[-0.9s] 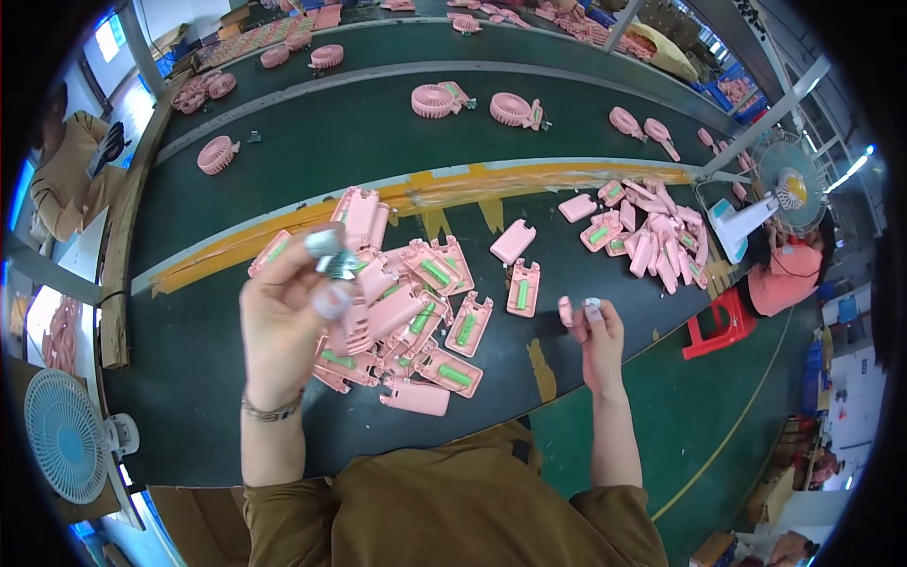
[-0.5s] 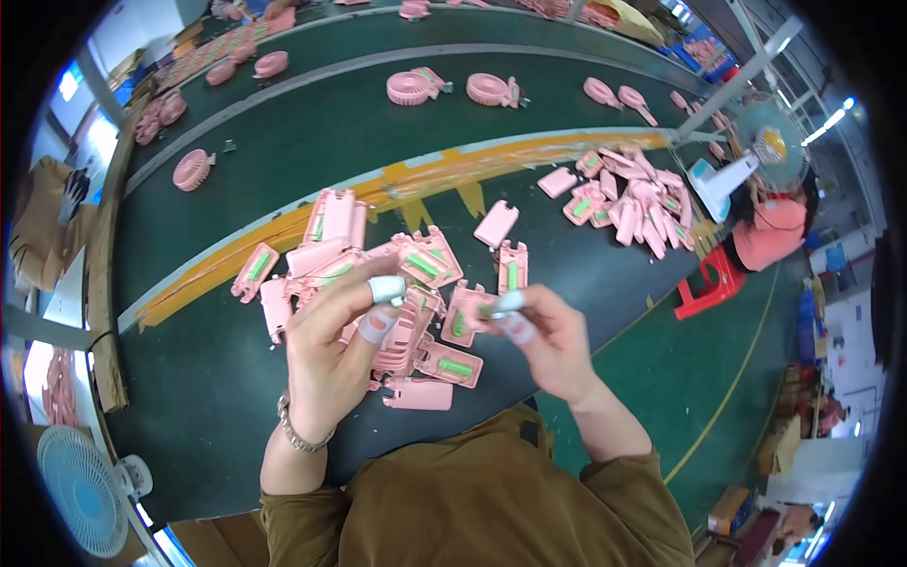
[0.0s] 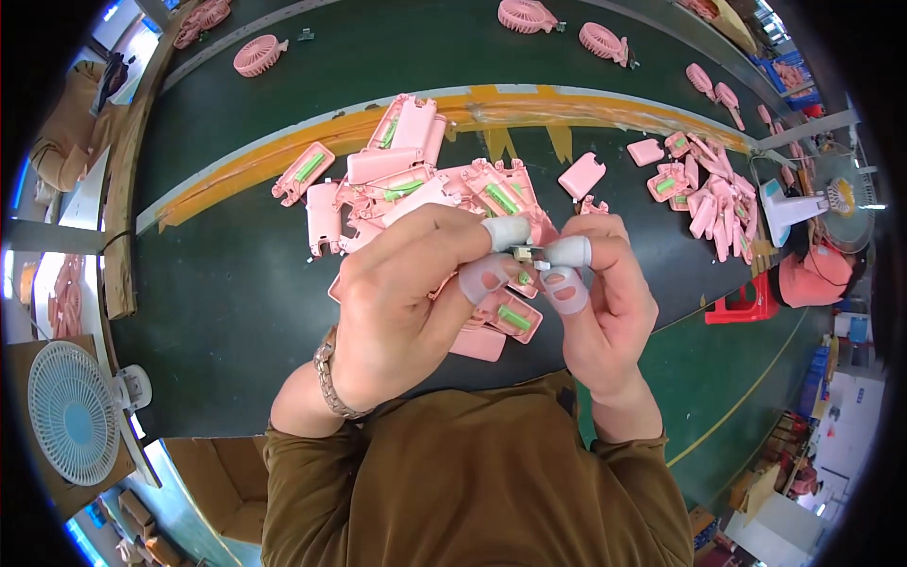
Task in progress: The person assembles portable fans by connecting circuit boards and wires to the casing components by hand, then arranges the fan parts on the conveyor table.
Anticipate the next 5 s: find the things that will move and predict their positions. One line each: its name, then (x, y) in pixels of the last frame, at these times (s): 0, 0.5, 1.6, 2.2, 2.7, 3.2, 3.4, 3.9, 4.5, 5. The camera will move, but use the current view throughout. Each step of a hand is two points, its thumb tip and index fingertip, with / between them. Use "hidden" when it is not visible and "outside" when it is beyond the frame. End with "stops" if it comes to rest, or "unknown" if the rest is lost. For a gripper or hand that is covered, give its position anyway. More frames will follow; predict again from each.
pink fan head with circuit board: (497, 273) (518, 284) hidden hidden hidden hidden hidden (455, 162) (338, 61) (338, 61)
pink casing with green battery: (524, 279) (560, 287) (540, 298) (544, 300) (543, 290) (538, 296) (528, 289) (479, 92) (435, 43) (435, 43)
pink fan head with circuit board: outside outside outside outside outside outside outside outside (382, 15) (355, 13)
left hand: (495, 276)/(505, 247) (480, 265)/(509, 243) (506, 271)/(512, 237) (482, 268)/(501, 250) (478, 264)/(499, 242) (473, 267)/(488, 245) (468, 269)/(479, 247) (464, 85)/(470, 69) (448, 32)/(436, 13) (449, 30)/(431, 8)
right hand: (545, 282)/(548, 259) (553, 275)/(544, 259) (552, 276)/(551, 258) (539, 265)/(544, 253) (541, 252)/(546, 240) (522, 256)/(525, 244) (511, 248)/(513, 233) (556, 150)/(559, 132) (573, 229)/(586, 199) (550, 196)/(557, 152)

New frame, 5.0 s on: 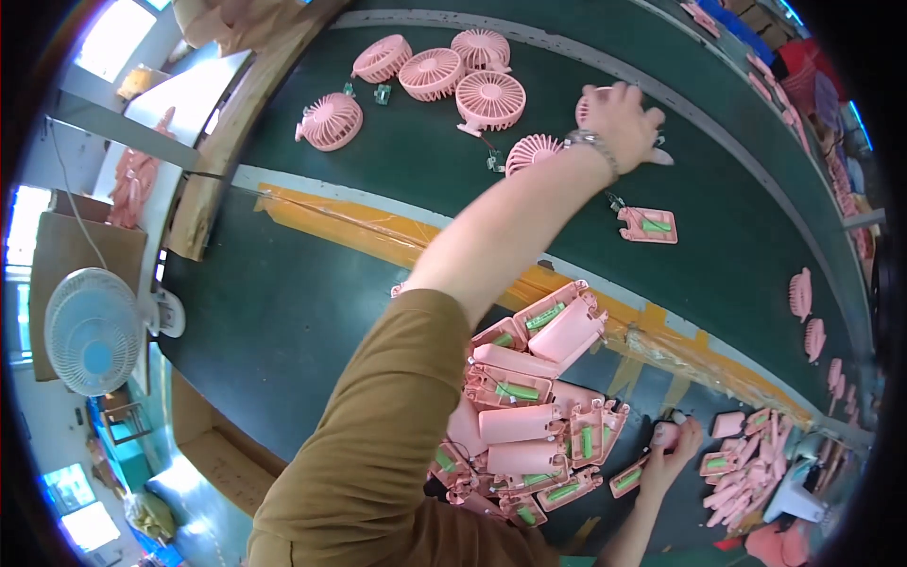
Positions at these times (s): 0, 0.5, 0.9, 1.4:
pink fan head with circuit board: (536, 157) (536, 157) (585, 159) (633, 172)
pink fan head with circuit board: (599, 109) (614, 133) stops
pink fan head with circuit board: (490, 99) (490, 99) (490, 99) (478, 189)
pink fan head with circuit board: (480, 51) (496, 58) (480, 95) (405, 175)
pink fan head with circuit board: (431, 72) (431, 72) (408, 116) (361, 130)
pink fan head with circuit board: (381, 58) (381, 58) (381, 58) (358, 72)
left hand: (666, 174)/(663, 134) (530, 106)/(526, 69) (508, 121)/(517, 93) (398, 72)/(397, 50)
right hand: (634, 422)/(669, 395) (570, 282)/(601, 216) (565, 184)/(604, 142) (463, 239)/(480, 155)

